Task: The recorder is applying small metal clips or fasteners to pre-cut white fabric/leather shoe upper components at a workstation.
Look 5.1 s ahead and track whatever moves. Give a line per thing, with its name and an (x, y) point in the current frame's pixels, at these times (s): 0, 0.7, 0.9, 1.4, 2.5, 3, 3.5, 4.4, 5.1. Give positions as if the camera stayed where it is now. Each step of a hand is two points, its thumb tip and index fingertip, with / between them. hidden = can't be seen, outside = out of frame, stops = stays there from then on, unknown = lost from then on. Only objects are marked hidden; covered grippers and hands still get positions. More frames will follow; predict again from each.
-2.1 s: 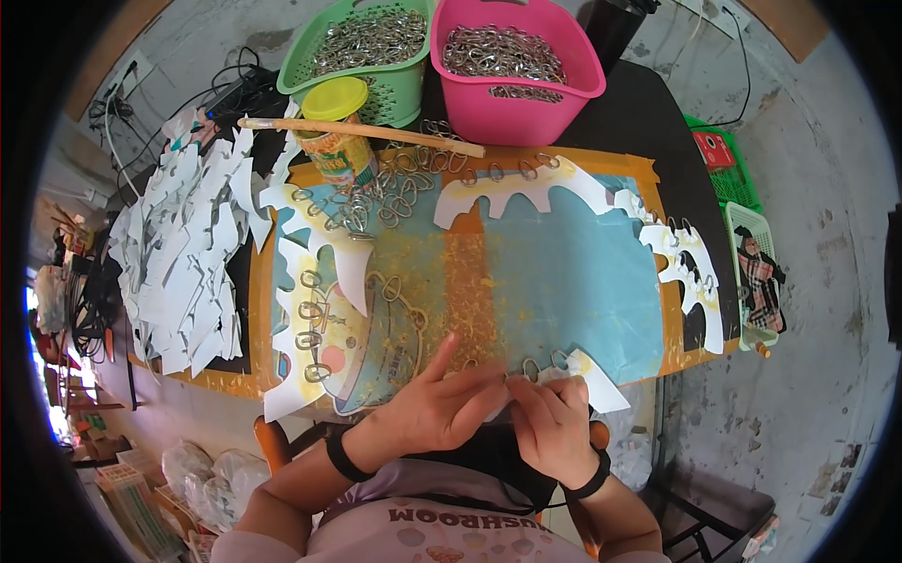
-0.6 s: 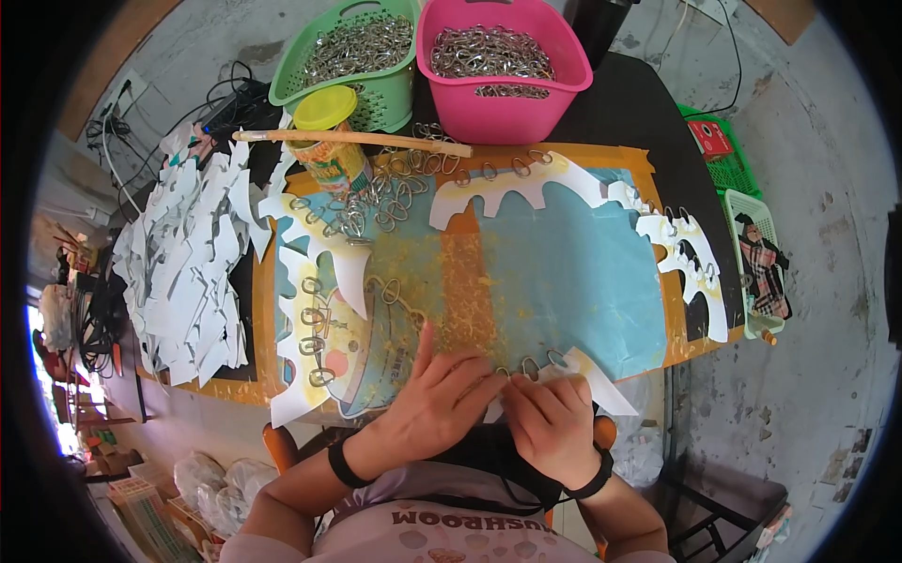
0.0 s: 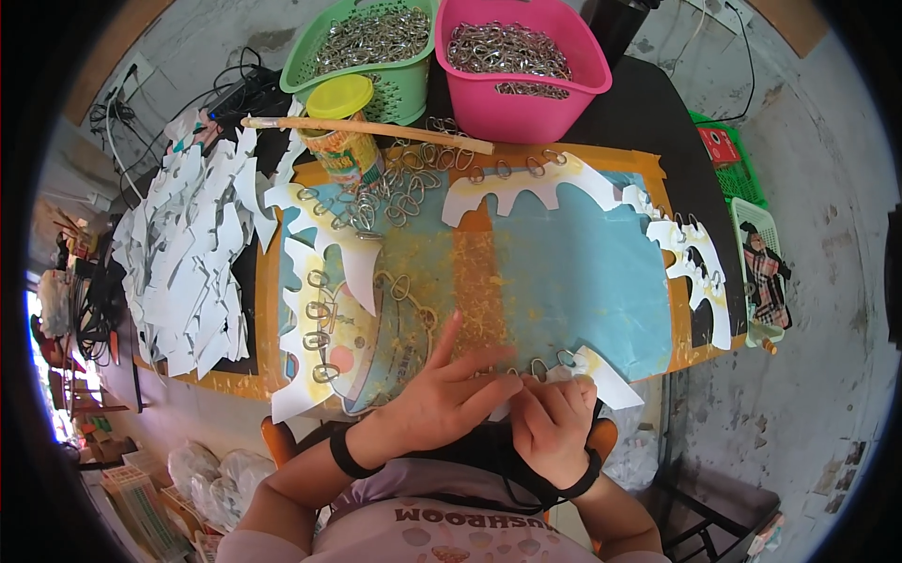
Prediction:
white scalloped shoe upper piece with metal rings: (552, 376) (552, 381) (553, 378) (552, 375) (525, 400) (510, 423) (488, 446) (500, 450) (491, 432)
left hand: (490, 395)/(513, 375) (495, 402)/(506, 385) (489, 395)/(499, 386) (486, 396)/(493, 392) (475, 427)/(481, 402) (513, 436)/(523, 422) (490, 429)/(501, 440) (497, 465)/(504, 473) (492, 412)/(499, 394)
right hand: (519, 408)/(517, 387) (526, 421)/(523, 402) (530, 420)/(523, 401) (529, 404)/(524, 391) (526, 407)/(532, 397) (511, 439)/(536, 420) (503, 476)/(503, 470) (517, 442)/(521, 460) (505, 426)/(506, 437)

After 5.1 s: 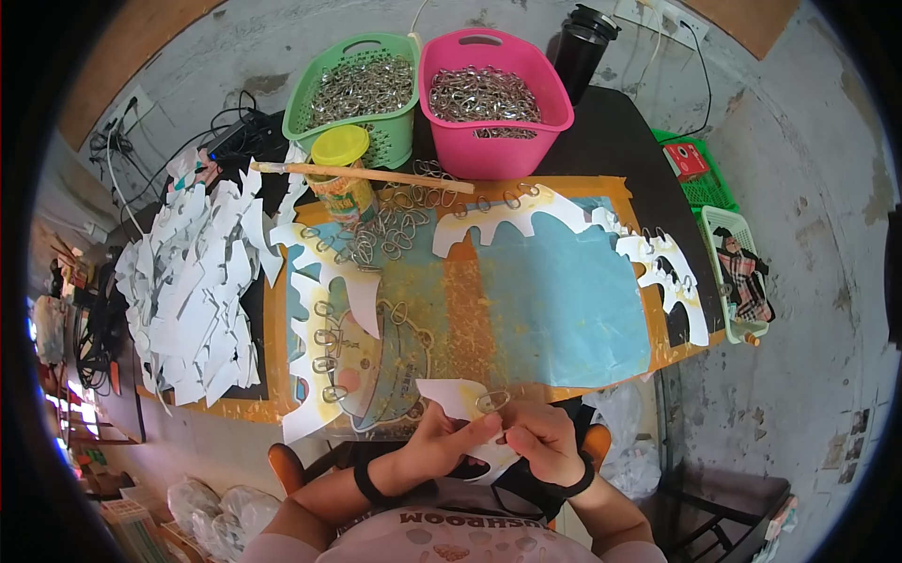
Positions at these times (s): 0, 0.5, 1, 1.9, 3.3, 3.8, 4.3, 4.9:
white scalloped shoe upper piece with metal rings: (489, 436) (492, 418) (490, 412) (534, 425) (523, 391) stops
left hand: (489, 418)/(494, 403) (472, 398)/(480, 382) (478, 391)/(464, 383) (506, 456)/(511, 405) (472, 423)/(478, 389) (470, 419)/(476, 407) (469, 418)/(472, 404) (465, 424)/(475, 421)
right hand: (501, 428)/(503, 440) (502, 413)/(512, 417) (502, 399)/(508, 387) (561, 426)/(564, 416) (491, 409)/(487, 400) (495, 422)/(488, 407) (494, 423)/(485, 414) (498, 421)/(479, 400)

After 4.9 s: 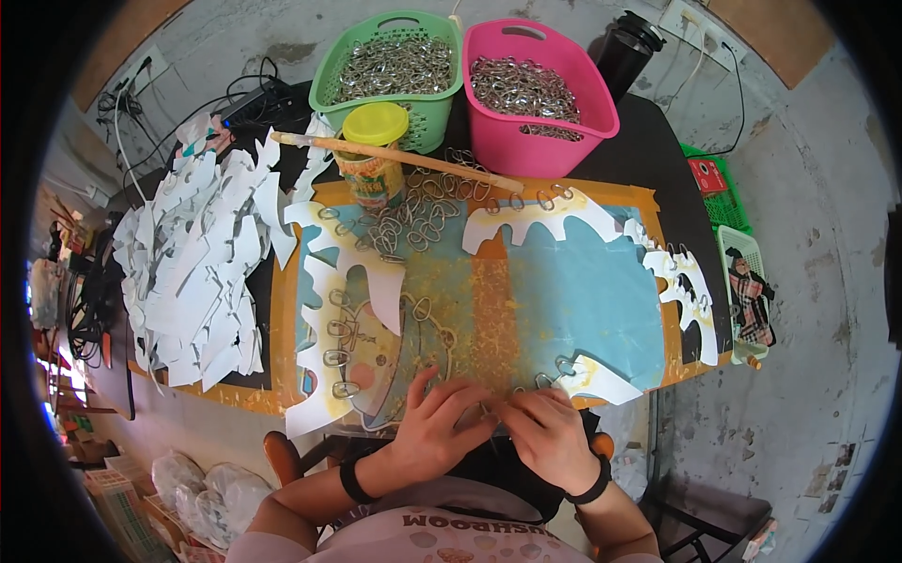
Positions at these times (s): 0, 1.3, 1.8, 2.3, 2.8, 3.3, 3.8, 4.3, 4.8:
right hand: (512, 426)/(497, 404) (512, 426)/(508, 416) (516, 429)/(501, 413) (519, 430)/(510, 413) (520, 431)/(510, 412) (509, 440)/(510, 411) (496, 443)/(500, 407) (504, 430)/(501, 413) (511, 429)/(502, 418)

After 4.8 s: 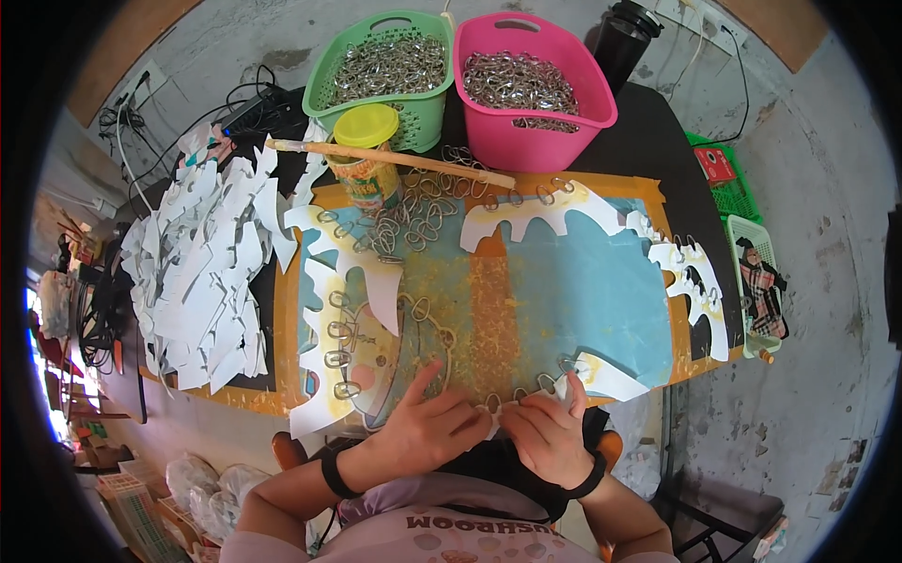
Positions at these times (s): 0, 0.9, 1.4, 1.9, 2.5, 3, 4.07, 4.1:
white scalloped shoe upper piece with metal rings: (536, 398) (537, 393) (532, 421) (499, 483) (500, 435) (511, 466) (504, 404) (503, 404)
left hand: (468, 426)/(479, 421) (484, 428)/(478, 401) (495, 439)/(493, 423) (489, 480)/(490, 488) (506, 434)/(507, 424) (499, 466)/(496, 475) (507, 430)/(503, 413) (507, 430)/(503, 413)
right hand: (515, 428)/(505, 417) (510, 419)/(511, 407) (521, 436)/(524, 426) (519, 488)/(525, 484) (511, 438)/(522, 437) (514, 442)/(504, 462) (512, 417)/(515, 414) (513, 417)/(516, 413)

